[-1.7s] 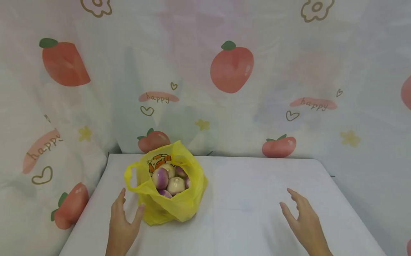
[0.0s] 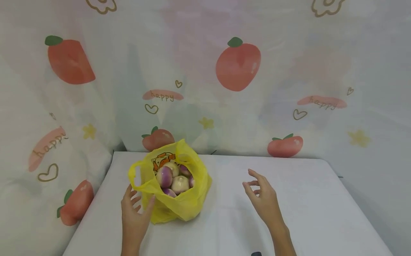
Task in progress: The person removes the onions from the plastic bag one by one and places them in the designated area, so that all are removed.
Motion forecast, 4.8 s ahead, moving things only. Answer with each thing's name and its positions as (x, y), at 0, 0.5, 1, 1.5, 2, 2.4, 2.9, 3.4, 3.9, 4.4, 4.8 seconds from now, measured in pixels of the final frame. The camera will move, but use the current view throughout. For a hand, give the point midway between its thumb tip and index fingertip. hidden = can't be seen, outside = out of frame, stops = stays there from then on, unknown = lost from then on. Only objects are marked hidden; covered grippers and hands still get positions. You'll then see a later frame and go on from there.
left hand: (150, 189) (156, 188) (161, 186) (157, 186) (157, 185) (157, 186) (158, 189) (159, 191) (159, 192) (160, 193) (160, 196)
right hand: (253, 176) (238, 176) (225, 177) (212, 180) (207, 179) (208, 179) (203, 178) (191, 180) (184, 182) (178, 193) (176, 198)

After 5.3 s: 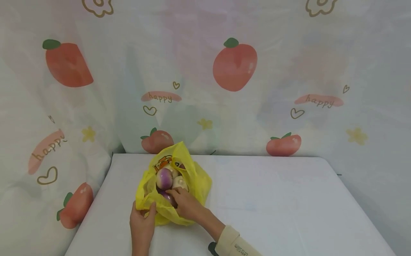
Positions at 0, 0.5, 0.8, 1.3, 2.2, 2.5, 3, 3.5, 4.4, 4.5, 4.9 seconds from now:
purple and white onion: (167, 197) (167, 197) (167, 198) (167, 199) (168, 201) (168, 200) (171, 195) (180, 185) (187, 185) stops
left hand: (158, 198) (160, 201) (160, 203) (159, 202) (160, 203) (160, 204) (159, 204) stops
right hand: (177, 197) (175, 197) (174, 196) (175, 198) (176, 199) (178, 200) (182, 195) (187, 184) (199, 176) (198, 177) (196, 185)

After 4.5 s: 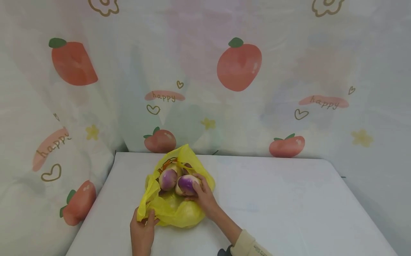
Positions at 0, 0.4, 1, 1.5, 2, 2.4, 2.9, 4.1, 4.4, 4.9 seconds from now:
purple and white onion: (189, 186) (191, 186) (199, 188) (205, 185) (216, 183) (225, 183) (232, 178) (233, 180) stops
right hand: (200, 177) (199, 184) (206, 191) (214, 186) (224, 185) (233, 184) (242, 179) stops

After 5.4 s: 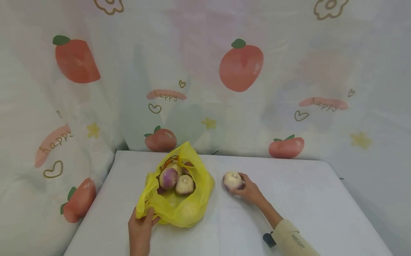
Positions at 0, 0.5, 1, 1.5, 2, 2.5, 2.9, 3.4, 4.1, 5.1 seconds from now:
right hand: (242, 181) (242, 181) (245, 183) (246, 185) (250, 181) (246, 172) (233, 169) (220, 168) (199, 170) (188, 179)

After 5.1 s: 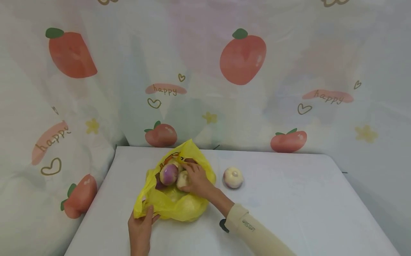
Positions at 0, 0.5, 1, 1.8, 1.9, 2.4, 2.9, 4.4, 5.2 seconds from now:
purple and white onion: (184, 181) (184, 180) (184, 180) (182, 184) (182, 184) (181, 187) (182, 189) (186, 177) (187, 177)
right hand: (188, 175) (189, 177) (191, 179) (188, 182) (188, 182) (187, 185) (187, 186) (196, 175) (195, 175)

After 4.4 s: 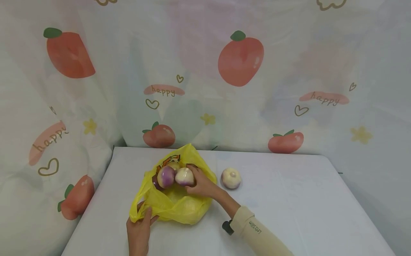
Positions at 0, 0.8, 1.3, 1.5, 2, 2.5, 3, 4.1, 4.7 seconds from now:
purple and white onion: (184, 177) (185, 177) (186, 178) (187, 178) (191, 173) (196, 170) (205, 166) (230, 166) (242, 166)
right hand: (194, 176) (194, 175) (194, 176) (194, 176) (199, 172) (205, 169) (214, 166) (239, 166) (252, 167)

